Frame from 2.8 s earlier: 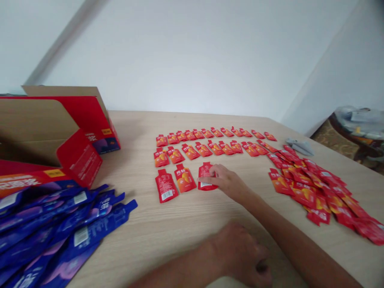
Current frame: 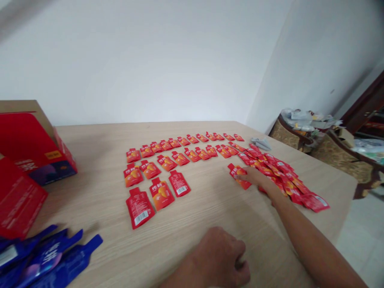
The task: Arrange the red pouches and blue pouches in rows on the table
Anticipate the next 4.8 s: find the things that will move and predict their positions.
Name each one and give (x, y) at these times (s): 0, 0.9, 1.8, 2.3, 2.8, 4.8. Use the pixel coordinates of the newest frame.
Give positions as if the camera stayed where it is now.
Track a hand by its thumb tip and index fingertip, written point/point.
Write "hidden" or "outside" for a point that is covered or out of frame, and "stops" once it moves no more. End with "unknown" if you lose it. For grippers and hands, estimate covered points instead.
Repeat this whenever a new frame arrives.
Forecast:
red pouch: (240, 176) (197, 180) hidden hidden hidden (200, 181)
red pouch: (140, 208) (140, 208) (140, 208) (140, 208) (140, 208) (136, 228)
left hand: (247, 270)/(235, 266) (250, 274)/(236, 268) (257, 280)/(241, 266) stops
right hand: (235, 175)/(241, 177) (197, 174)/(201, 178) (174, 192)/(179, 181) (181, 184)/(182, 177) (182, 187)/(187, 171) (127, 237)/(130, 210)

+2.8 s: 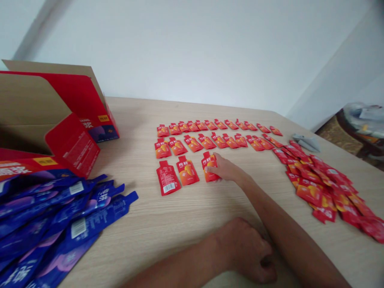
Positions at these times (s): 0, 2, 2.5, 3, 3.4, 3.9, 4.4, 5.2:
red pouch: (168, 178) (164, 194) (163, 185) (164, 183) stops
red pouch: (310, 192) (310, 192) (310, 192) (310, 192) (307, 189) (305, 185) (307, 186) (247, 167)
right hand: (207, 168)/(213, 155) (158, 199)/(160, 177) (160, 206)/(156, 198) (160, 203)/(157, 194) (276, 172)/(277, 162) (300, 185)/(312, 184) (302, 186)/(308, 194) (251, 173)/(246, 169)

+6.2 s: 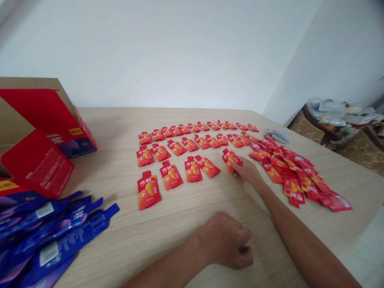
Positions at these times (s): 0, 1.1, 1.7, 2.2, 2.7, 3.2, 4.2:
red pouch: (297, 198) (297, 198) (295, 195) (291, 185) (270, 170) (248, 168) (243, 162)
left hand: (249, 254)/(238, 248) (247, 251)/(238, 247) (241, 246)/(236, 243) (242, 247)/(237, 244) (244, 249)/(238, 245) stops
right hand: (232, 162)/(231, 159) (233, 171)/(227, 168) (290, 188)/(295, 190) (281, 185)/(289, 187) (277, 167)/(274, 166) (243, 159)/(237, 159) (247, 172)/(242, 168)

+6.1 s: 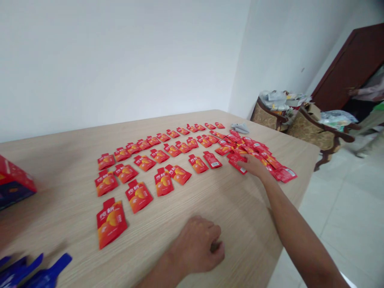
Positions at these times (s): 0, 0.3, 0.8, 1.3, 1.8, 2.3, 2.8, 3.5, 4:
red pouch: (237, 163) (230, 164) (226, 162) (232, 158) (229, 158) (226, 159) (223, 159) (222, 160) (227, 161)
right hand: (237, 162)/(238, 157) (232, 161)/(232, 160) (226, 159)/(228, 156) (230, 154)/(230, 153) (211, 165)/(209, 159) (213, 161)/(213, 158) (220, 162)/(218, 157) (210, 169)/(206, 162) (228, 171)/(221, 161)

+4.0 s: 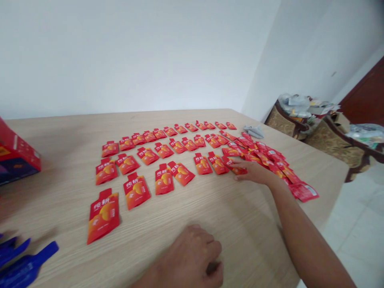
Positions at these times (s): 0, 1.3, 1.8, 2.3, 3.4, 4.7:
red pouch: hidden hidden hidden (260, 163) hidden (238, 158)
red pouch: (305, 192) (305, 192) (305, 192) (304, 194) (301, 178) (301, 178)
right hand: (235, 178)/(229, 165) (237, 151)/(234, 148) (246, 148)/(243, 144) (299, 202)/(293, 186) unknown

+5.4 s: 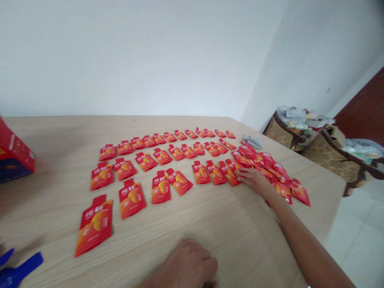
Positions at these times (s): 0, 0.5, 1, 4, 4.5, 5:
red pouch: (300, 193) (300, 193) (285, 184) outside outside outside
left hand: outside/(205, 285) (208, 286)/(203, 281) (199, 274)/(199, 275) unknown
right hand: (240, 177)/(236, 173) (244, 179)/(237, 173) (275, 179)/(278, 182) outside outside outside/(150, 236)

